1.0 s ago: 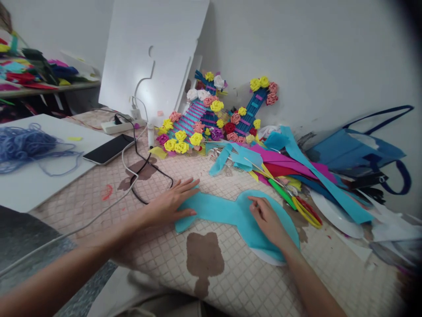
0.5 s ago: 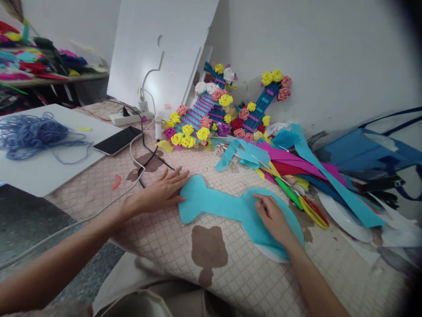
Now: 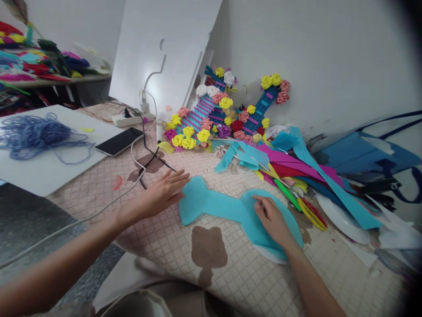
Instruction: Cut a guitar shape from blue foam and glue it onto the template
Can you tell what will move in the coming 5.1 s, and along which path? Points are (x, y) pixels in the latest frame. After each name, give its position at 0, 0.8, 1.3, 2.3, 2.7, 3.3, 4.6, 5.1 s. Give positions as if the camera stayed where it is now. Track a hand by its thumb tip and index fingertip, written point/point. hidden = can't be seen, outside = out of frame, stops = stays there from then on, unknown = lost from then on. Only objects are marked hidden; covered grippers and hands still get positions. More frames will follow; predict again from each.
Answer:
blue foam offcut: (244, 154) (244, 154) (244, 154) (244, 154) (244, 154) (244, 154) (301, 118) (251, 158)
left hand: (184, 194)/(194, 181) (208, 216)/(220, 206) (207, 219)/(222, 206) (208, 220)/(219, 207) (206, 220)/(219, 201) (208, 208)/(219, 203) (208, 214)/(215, 214) (208, 215)/(216, 213)
right hand: (256, 204)/(252, 198) (256, 204)/(252, 199) (255, 204)/(252, 198) (218, 192)/(216, 196) (222, 190)/(219, 191) (222, 191)/(219, 191) (340, 108)/(336, 107) (262, 150)/(254, 149)

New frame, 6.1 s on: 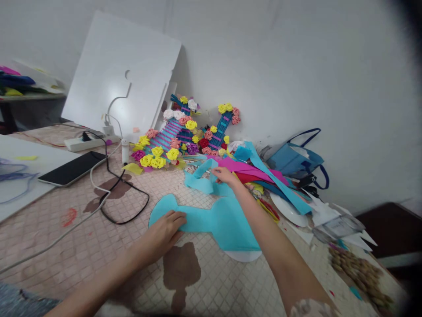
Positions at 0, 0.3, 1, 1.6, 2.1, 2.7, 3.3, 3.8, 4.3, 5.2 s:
blue foam offcut: (203, 177) (204, 177) (206, 184) (195, 193) (194, 181) (195, 184) (204, 180) (207, 179) (206, 182) (212, 197)
left hand: (181, 231)/(189, 226) (180, 231)/(188, 227) (195, 202)/(198, 193) (206, 172)/(202, 171) (202, 165)/(205, 151) (199, 184)/(206, 161) (204, 186)/(198, 186) (204, 187)/(199, 188) (196, 174)/(193, 176) (194, 178)/(199, 179)
right hand: (210, 170)/(210, 169) (212, 164)/(211, 163) (227, 170)/(218, 168) (209, 189)/(206, 187) (202, 192)/(199, 189) (222, 171)/(206, 172) (226, 159)/(222, 158) (229, 142)/(220, 143) (210, 172)/(209, 172) (214, 184)/(215, 177)

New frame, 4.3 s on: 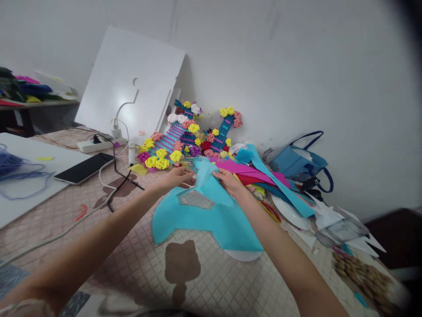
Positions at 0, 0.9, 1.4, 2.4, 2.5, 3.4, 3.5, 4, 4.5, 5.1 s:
blue foam offcut: (206, 182) (212, 197) (207, 205) (305, 153) (305, 157) (270, 179) (271, 181) (271, 189) stops
left hand: (197, 174)/(195, 177) (195, 178)/(200, 179) (198, 184)/(207, 175) (199, 190)/(199, 186) (198, 191)/(199, 187) (196, 195)/(197, 190) (195, 195)/(196, 191) (178, 191)/(180, 190) (165, 223)/(169, 222) (164, 223)/(171, 220)
right hand: (211, 173)/(210, 172) (215, 185)/(216, 179) (209, 188)/(209, 179) (345, 136)/(346, 135) (344, 144)/(346, 144) (276, 177)/(277, 174) (277, 175)/(278, 173) (237, 179)/(231, 176) (191, 223)/(185, 219) (186, 238)/(182, 241)

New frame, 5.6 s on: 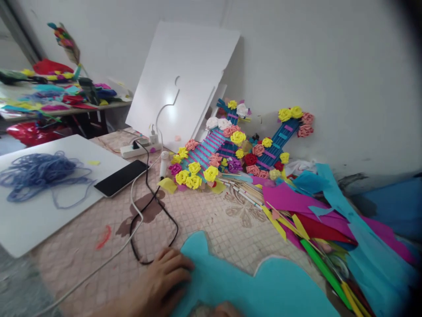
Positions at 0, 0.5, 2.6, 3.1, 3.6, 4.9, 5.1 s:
yellow foam scrap: (168, 185) (168, 185) hidden (184, 200) (180, 198) (207, 207) (207, 207)
small red foam scrap: hidden hidden (215, 191) (218, 186) (218, 181) (229, 193) (234, 192)

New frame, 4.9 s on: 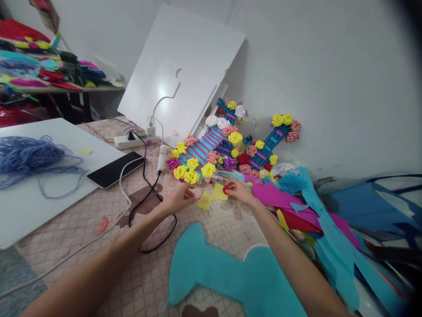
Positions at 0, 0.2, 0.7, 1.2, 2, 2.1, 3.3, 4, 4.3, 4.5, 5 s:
left hand: (196, 199)/(195, 191) (194, 199)/(195, 193) (194, 199)/(194, 197) (194, 200)/(195, 198) (172, 184)/(174, 184) (169, 182)/(171, 182) (173, 181)/(171, 181) (180, 180)/(178, 183) (181, 181)/(179, 185) stops
right hand: (225, 192)/(225, 188) (225, 183)/(225, 181) (210, 181)/(211, 179) (206, 195)/(209, 195) (188, 190)/(186, 192) (186, 188)/(184, 190) (219, 200)/(217, 192) (257, 210)/(257, 207) (254, 208)/(257, 204) (254, 191)/(255, 186) unknown

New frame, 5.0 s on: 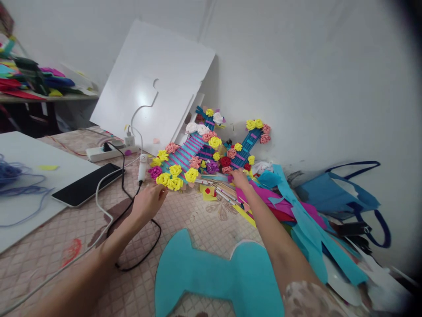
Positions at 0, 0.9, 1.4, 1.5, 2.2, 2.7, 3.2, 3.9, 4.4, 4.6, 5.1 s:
small magenta foam strip: hidden (236, 187) (224, 219) stops
white pen: (226, 195) (226, 195) (226, 195) (225, 194) (219, 195) (216, 196) (221, 194) (218, 190) (222, 197) (222, 197) (218, 192)

